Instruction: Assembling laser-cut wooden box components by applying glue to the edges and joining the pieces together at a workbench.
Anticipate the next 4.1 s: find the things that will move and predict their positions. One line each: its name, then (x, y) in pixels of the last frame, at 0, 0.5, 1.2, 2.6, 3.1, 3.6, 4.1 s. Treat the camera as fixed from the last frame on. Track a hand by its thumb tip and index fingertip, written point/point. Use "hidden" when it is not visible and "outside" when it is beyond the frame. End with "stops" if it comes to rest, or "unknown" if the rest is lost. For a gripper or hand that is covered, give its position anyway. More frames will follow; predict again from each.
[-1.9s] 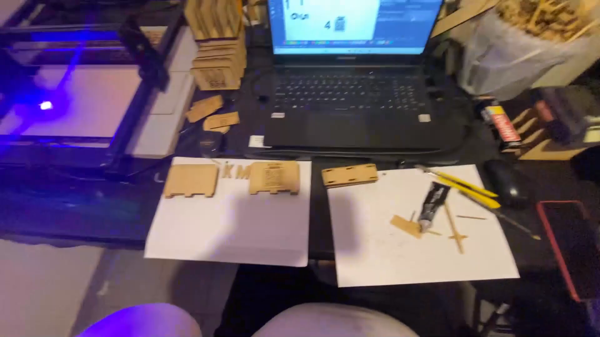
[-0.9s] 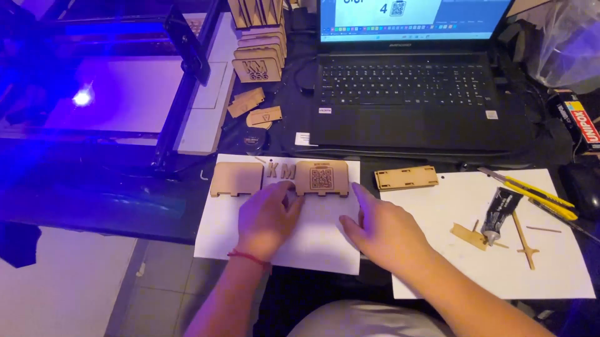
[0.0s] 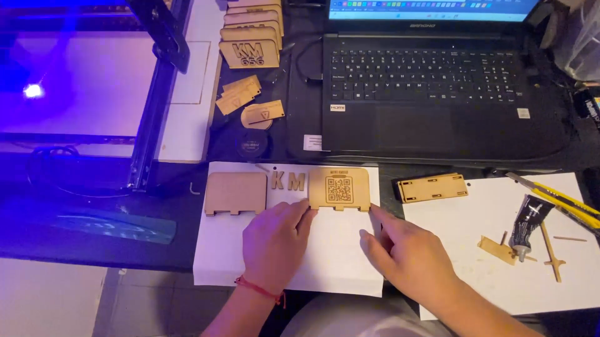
left hand: (311, 214)/(305, 210) (310, 213)/(307, 209) (310, 212)/(306, 206) (289, 220)/(292, 216) (234, 221)/(236, 169) (235, 222)/(240, 170) (237, 224)/(243, 172)
right hand: (365, 238)/(370, 212) (366, 242)/(364, 216) (366, 240)/(370, 206) (373, 246)/(379, 197) (432, 321)/(414, 291) outside/(427, 325) outside/(432, 330)

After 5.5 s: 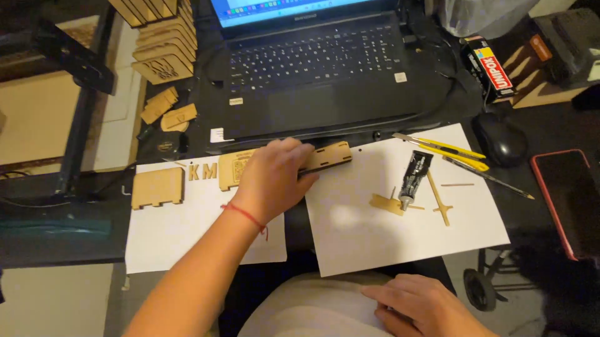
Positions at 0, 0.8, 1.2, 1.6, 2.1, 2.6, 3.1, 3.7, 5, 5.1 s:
slotted rectangular wooden strip: (321, 157) (394, 197) (490, 210) (495, 237) (469, 241) (435, 238) (341, 212) (341, 207) (335, 209) (335, 209)
slotted rectangular wooden strip: hidden (321, 157) (321, 157) (321, 157) (321, 157) (321, 157) (321, 157) (321, 157) (352, 182) (355, 183)
left hand: (313, 175)/(306, 159) (362, 209)/(372, 190) (427, 229)/(442, 184) (418, 269)/(415, 271) (393, 261)/(386, 270) (371, 253)/(375, 248) (323, 231)/(320, 206) (322, 226)/(323, 204) (324, 193)/(328, 182) (324, 190)/(335, 195)
right hand: (377, 311)/(362, 289) (439, 228)/(432, 196) (563, 231)/(541, 220) (574, 253)/(597, 205) (553, 275)/(581, 210) (509, 240)/(500, 233) (407, 193)/(400, 188) (395, 202)/(389, 186) (379, 190)/(371, 164) (381, 186)/(375, 170)

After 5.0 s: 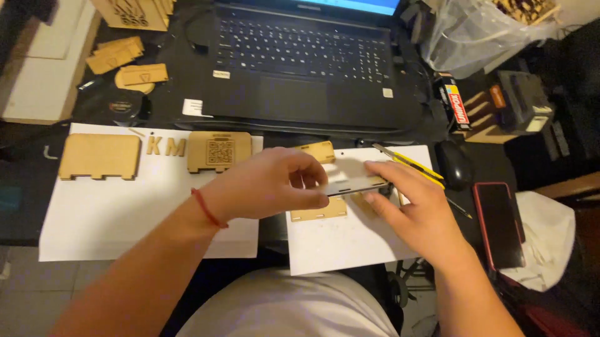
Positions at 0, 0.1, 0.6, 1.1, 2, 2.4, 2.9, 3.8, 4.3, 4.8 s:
slotted rectangular wooden strip: (352, 186) (360, 188) (375, 190) (387, 209) (321, 189) (312, 190) stops
black glue tube: (392, 183) (392, 183) (392, 183) (392, 183) (392, 183) (392, 183) (386, 191) (386, 184) (399, 181) (360, 188)
left hand: (324, 194)/(322, 183) (331, 191)/(332, 197) (338, 203)/(351, 175) (339, 211)/(348, 203) (295, 188)/(297, 186) (291, 186)/(290, 169) (292, 209)/(295, 203) (356, 207)/(353, 210) (374, 192)/(372, 193) (346, 207)/(332, 209)
right hand: (368, 197)/(366, 172) (373, 193)/(370, 178) (411, 200)/(391, 202) (423, 215)/(406, 199) (385, 193)/(381, 173) (417, 195)/(416, 184) (394, 186)/(391, 175) (394, 182)/(388, 183) (411, 183)/(407, 182) (396, 183)/(385, 163)

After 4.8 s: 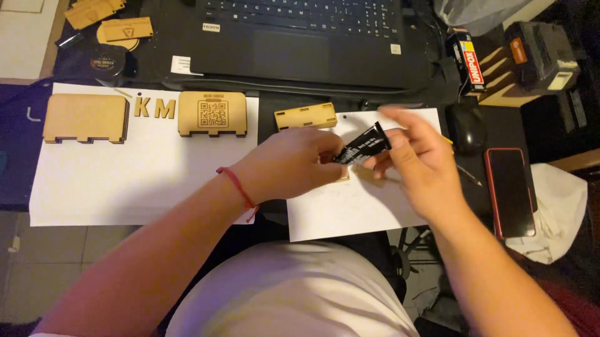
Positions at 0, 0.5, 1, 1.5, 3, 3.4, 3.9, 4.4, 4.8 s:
black glue tube: (360, 147) (348, 158) (335, 169) (329, 172) (332, 173) (342, 170) (345, 171) (351, 170) (353, 168)
left hand: (344, 168)/(329, 172) (335, 176)/(314, 174) (327, 173)/(303, 176) (319, 171)/(301, 178) (286, 192)/(284, 172) stops
right hand: (398, 140)/(387, 120) (370, 128)/(364, 165) (356, 139)/(352, 175) (349, 147)/(344, 175) (341, 152)/(339, 171) (350, 152)/(347, 171) (352, 152)/(351, 172) (360, 152)/(361, 171) (362, 150)/(363, 173)

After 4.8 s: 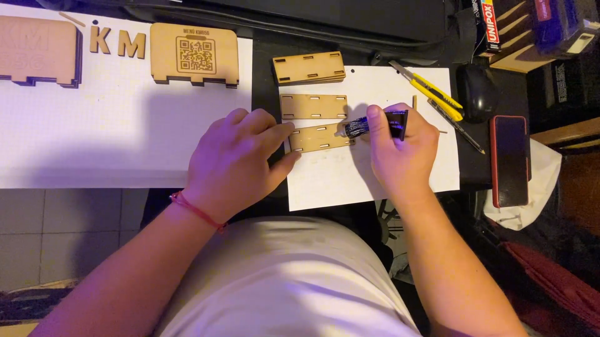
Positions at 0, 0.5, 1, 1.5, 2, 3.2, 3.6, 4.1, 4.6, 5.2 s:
black glue tube: (373, 125) (368, 132) (377, 129) (377, 128) (383, 127) (369, 130) (371, 123) (435, 103) (441, 97) (431, 109)
right hand: (377, 107)/(376, 134) (360, 118)/(358, 124) (358, 120)/(371, 145) (359, 118)/(377, 146) (365, 119)/(381, 145) (351, 131)/(368, 126) (354, 129)/(372, 127) (397, 98)/(411, 102) (434, 80)/(412, 113) (425, 97)/(401, 112)

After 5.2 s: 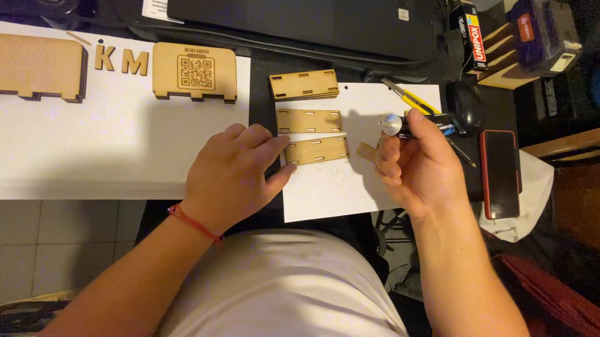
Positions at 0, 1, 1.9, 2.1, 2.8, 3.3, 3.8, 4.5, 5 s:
black glue tube: (419, 125) (433, 186) (416, 117) (403, 121) (398, 122) stops
left hand: (289, 167)/(285, 143) (420, 219)/(421, 180) (409, 128)/(407, 124) (391, 128)/(394, 127) (390, 127)/(385, 125) (353, 137)/(340, 132) (302, 162)/(299, 151) (294, 172)/(289, 141) (291, 175)/(285, 147)
right hand: (413, 114)/(391, 128) (445, 177)/(421, 210) (421, 123)/(423, 114) (409, 138)/(429, 97) (406, 133)/(413, 96) (410, 137)/(424, 91) (412, 133)/(407, 101) (433, 152)/(426, 142) (431, 152)/(424, 146)

